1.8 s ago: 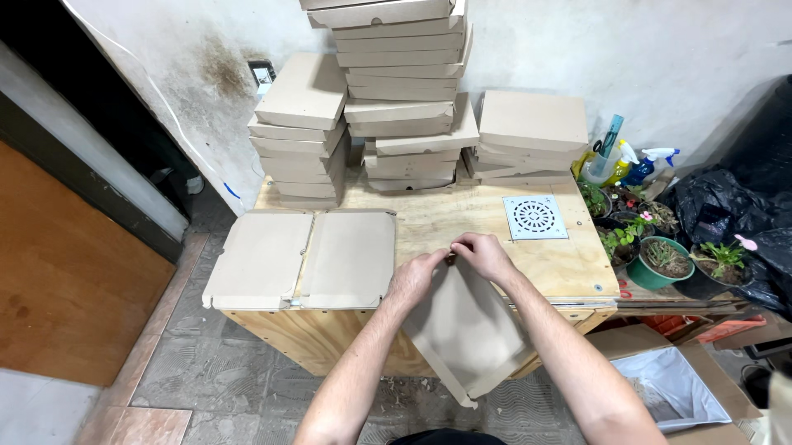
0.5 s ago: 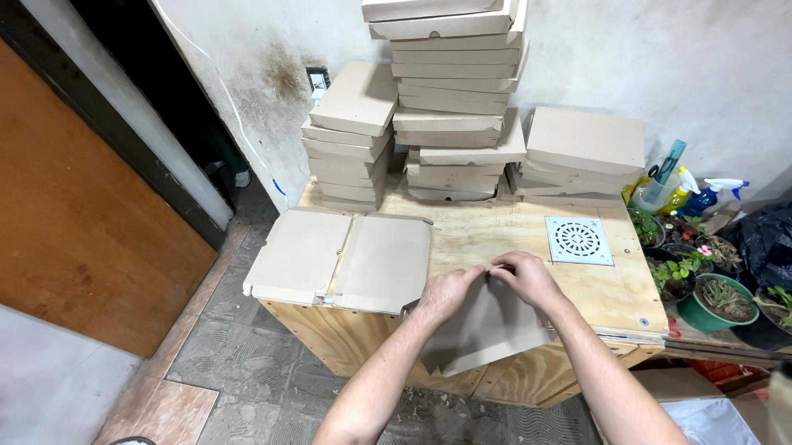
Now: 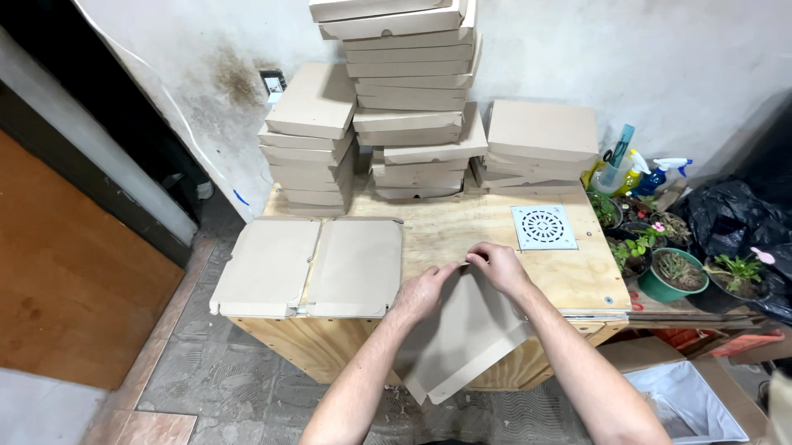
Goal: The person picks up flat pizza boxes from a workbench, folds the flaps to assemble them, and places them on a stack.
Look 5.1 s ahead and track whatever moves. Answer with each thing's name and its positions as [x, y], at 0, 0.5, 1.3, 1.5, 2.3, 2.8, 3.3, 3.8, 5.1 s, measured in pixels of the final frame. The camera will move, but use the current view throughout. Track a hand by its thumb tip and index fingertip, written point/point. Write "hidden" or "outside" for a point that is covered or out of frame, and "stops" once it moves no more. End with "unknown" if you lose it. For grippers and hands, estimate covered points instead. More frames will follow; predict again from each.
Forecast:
unfolded cardboard pizza box half: [464, 331] [450, 288] [462, 226] [445, 240] [370, 264] [366, 268] [367, 266] [365, 265] [355, 260]
left hand: [432, 291]/[457, 266] [407, 258]/[410, 252] [422, 246]/[414, 230] [413, 268]/[407, 238] [331, 281]/[330, 269] [336, 285]/[324, 276] [339, 284]/[329, 274] [341, 285]/[330, 274] [495, 208]/[494, 201]
right hand: [468, 255]/[467, 252] [508, 249]/[506, 243] [529, 229]/[521, 233] [494, 250]/[495, 233] [387, 288]/[389, 271] [379, 293]/[385, 278] [374, 304]/[387, 282] [372, 319]/[378, 287] [545, 206]/[542, 204]

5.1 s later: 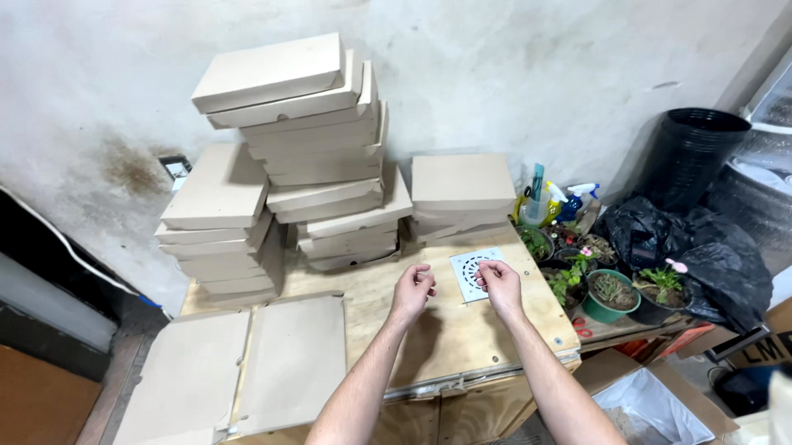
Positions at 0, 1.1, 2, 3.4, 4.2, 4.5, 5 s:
cardboard pizza box lid: [462, 180] [462, 180] [475, 199] [423, 335] [429, 340] [438, 381] [437, 395]
left hand: [431, 277]/[430, 269] [442, 219]/[426, 216] [439, 225]/[426, 224] [390, 365]/[380, 365] [364, 366]/[364, 355] [349, 366]/[364, 365] [373, 383]/[366, 374]
right hand: [481, 266]/[478, 263] [507, 191]/[511, 197] [530, 218]/[535, 217] [465, 353]/[480, 344] [493, 336]/[485, 338] [484, 337]/[480, 335] [467, 340]/[462, 320]

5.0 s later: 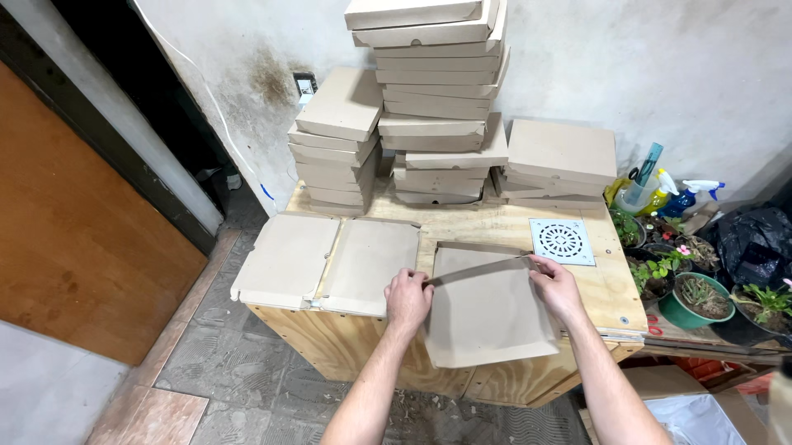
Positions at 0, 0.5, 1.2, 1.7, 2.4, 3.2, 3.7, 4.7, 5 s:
cardboard pizza box lid: [488, 311] [476, 326] [471, 330] [465, 310] [477, 309] [471, 278] [460, 334] [470, 351] [468, 335]
left hand: [431, 287]/[426, 279] [457, 278]/[473, 259] [452, 282]/[468, 263] [428, 267]/[432, 246] [429, 263]/[429, 271] [411, 266]/[387, 241] [460, 283]/[478, 272] [457, 290]/[473, 278] [443, 285]/[457, 257]
right hand: [530, 273]/[529, 255] [491, 251]/[490, 249] [481, 251]/[477, 250] [506, 264]/[508, 260] [516, 255]/[519, 246] [518, 262]/[514, 253] [477, 279]/[473, 271] [480, 264]/[478, 267] [486, 264]/[487, 258]

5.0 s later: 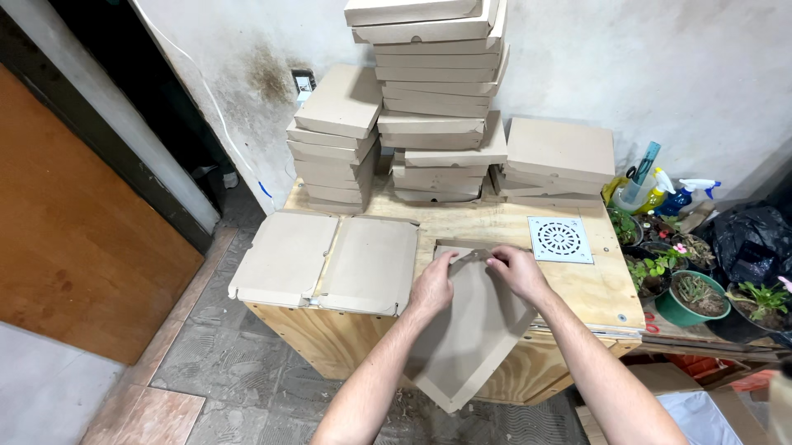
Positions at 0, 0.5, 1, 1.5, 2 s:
cardboard pizza box lid: [468, 331] [475, 323] [489, 342] [495, 347] [484, 339]
left hand: [443, 282]/[457, 254] [425, 275]/[427, 249] [464, 286]/[476, 269] [453, 296]/[474, 267] [437, 283]/[442, 264]
right hand: [486, 261]/[487, 254] [507, 266]/[502, 260] [489, 263]/[482, 263] [489, 253]/[482, 256] [483, 268]/[481, 258]

